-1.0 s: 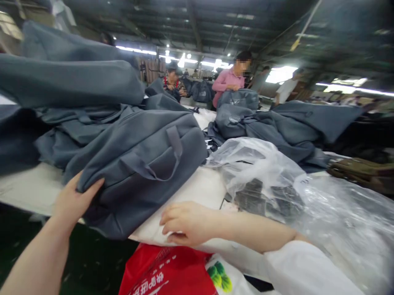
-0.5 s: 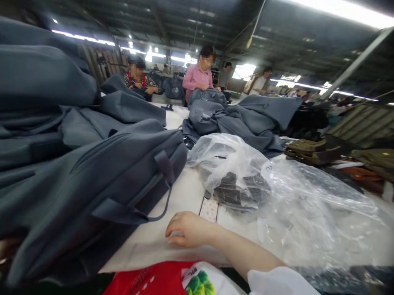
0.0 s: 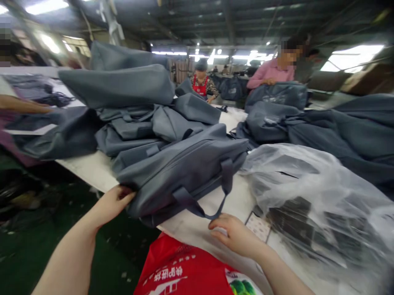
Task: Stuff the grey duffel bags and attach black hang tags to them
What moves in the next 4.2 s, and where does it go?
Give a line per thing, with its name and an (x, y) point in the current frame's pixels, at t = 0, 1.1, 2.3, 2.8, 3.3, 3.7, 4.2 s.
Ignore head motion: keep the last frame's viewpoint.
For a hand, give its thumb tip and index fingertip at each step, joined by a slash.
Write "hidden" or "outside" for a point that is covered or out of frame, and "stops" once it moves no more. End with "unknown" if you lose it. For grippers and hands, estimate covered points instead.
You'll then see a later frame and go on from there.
grey duffel bag: (185, 176) hidden (171, 163) stops
black and white hang tag set: hidden hidden hidden hidden (259, 185) (207, 220) (191, 208)
black and white hang tag set: hidden hidden hidden hidden (264, 175) (226, 197) (235, 195)
right hand: (213, 232)/(209, 231) (224, 224)/(222, 220) (274, 167)/(277, 165) (276, 164)/(279, 161) (279, 164)/(267, 168) (233, 182)/(225, 179) (246, 182)/(242, 178)

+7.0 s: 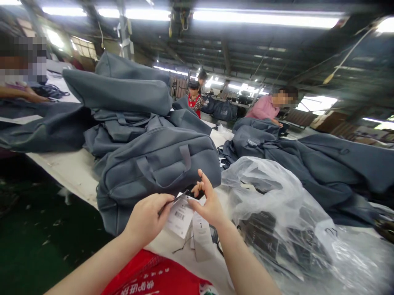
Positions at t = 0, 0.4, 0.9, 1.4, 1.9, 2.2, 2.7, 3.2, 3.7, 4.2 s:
grey duffel bag: (159, 170) (159, 170) (159, 170) (159, 170) (159, 170) (159, 170) (159, 170) (157, 179) (159, 179) (165, 170)
black and white hang tag set: (180, 211) (176, 200) (180, 204) (170, 213) (101, 270) (99, 252) (101, 169) (104, 179) (126, 174) (130, 181)
left hand: (171, 203)/(174, 202) (172, 197)/(173, 200) (175, 204)/(174, 206) (168, 198)/(171, 202) (136, 219)/(137, 217) (116, 202)/(119, 214) (120, 141)/(123, 151) (130, 157)/(135, 152) (132, 143)/(139, 150) (138, 150)/(137, 158)
right hand: (190, 200)/(200, 170) (192, 198)/(206, 174) (189, 198)/(209, 178) (161, 226)/(174, 189) (149, 209)/(149, 180) (135, 207)/(130, 202) (140, 147)/(136, 135) (140, 143)/(134, 145) (153, 160)/(155, 161) (141, 185)/(148, 183)

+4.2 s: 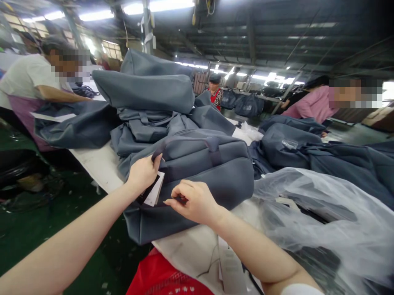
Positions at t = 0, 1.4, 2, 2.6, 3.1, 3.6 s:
grey duffel bag: (190, 179) (193, 188) (193, 196) (196, 197) (194, 198) (187, 203)
black and white hang tag set: (153, 189) (164, 189) (163, 196) (166, 203) (164, 216) (191, 184)
left hand: (161, 155)/(160, 162) (157, 158)/(163, 164) (154, 162)/(161, 170) (158, 168)/(164, 173) (160, 184)/(168, 183) (152, 161)/(153, 171)
right hand: (167, 202)/(174, 198) (166, 252)/(163, 217) (178, 241)/(168, 216) outside/(140, 241) (184, 205)/(173, 208) (196, 192)/(194, 186)

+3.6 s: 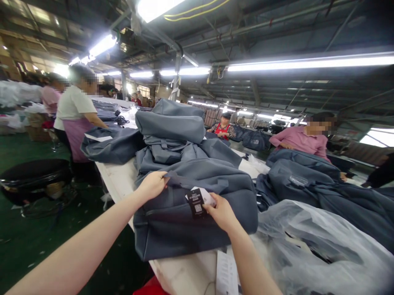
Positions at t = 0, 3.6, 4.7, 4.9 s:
grey duffel bag: (196, 209) (195, 126) stops
grey duffel bag: hidden (220, 197) (209, 194) (209, 194)
black and white hang tag set: (227, 273) (227, 273) outside (238, 294)
right hand: (202, 209)/(200, 204) (206, 221)/(203, 214) (232, 290)/(231, 282) (240, 284)/(232, 272)

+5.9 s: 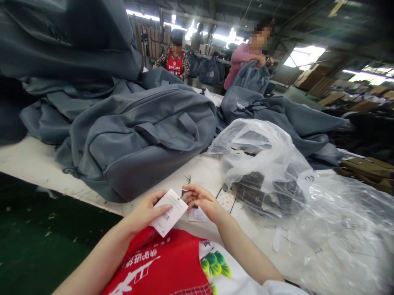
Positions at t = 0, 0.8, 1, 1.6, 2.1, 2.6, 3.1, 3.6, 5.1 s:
black and white hang tag set: (169, 212) (148, 202) (151, 198) (171, 203) (166, 212) (166, 206) (168, 207) (163, 218) (87, 201)
left hand: (175, 207)/(175, 200) (151, 194)/(151, 188) (154, 191)/(153, 188) (173, 199)/(174, 191) (171, 210)/(174, 201) (168, 206)/(172, 202) (169, 207)/(173, 203) (168, 214)/(170, 210) (112, 153)/(118, 166)
right hand: (193, 205)/(183, 188) (193, 180)/(187, 193) (193, 188)/(184, 186) (174, 195)/(174, 191) (191, 180)/(191, 185) (176, 194)/(175, 189) (180, 190)/(176, 192) (182, 191)/(178, 188) (151, 148)/(150, 145)

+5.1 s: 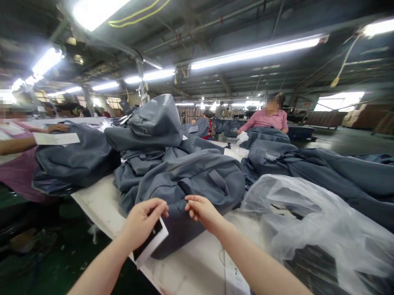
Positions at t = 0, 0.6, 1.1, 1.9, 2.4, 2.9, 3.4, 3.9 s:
grey duffel bag: (188, 193) (188, 193) (193, 192) (192, 198) (191, 198) (197, 200) stops
black and white hang tag set: (150, 240) (157, 178) (157, 184) (161, 181) (167, 192) (187, 198) (187, 202) (189, 205)
left hand: (168, 203)/(167, 215) (176, 165)/(173, 171) (174, 174)/(176, 177) (176, 168)/(173, 174) (176, 175)/(172, 174) (185, 175)/(183, 178) (180, 178)/(183, 181) (182, 182)/(185, 189)
right hand: (189, 200)/(187, 198) (192, 168)/(184, 162) (181, 170)/(180, 172) (190, 176)/(190, 179) (193, 194)/(185, 183) (159, 263)/(167, 212) (181, 260)/(174, 246) (196, 204)/(196, 203)

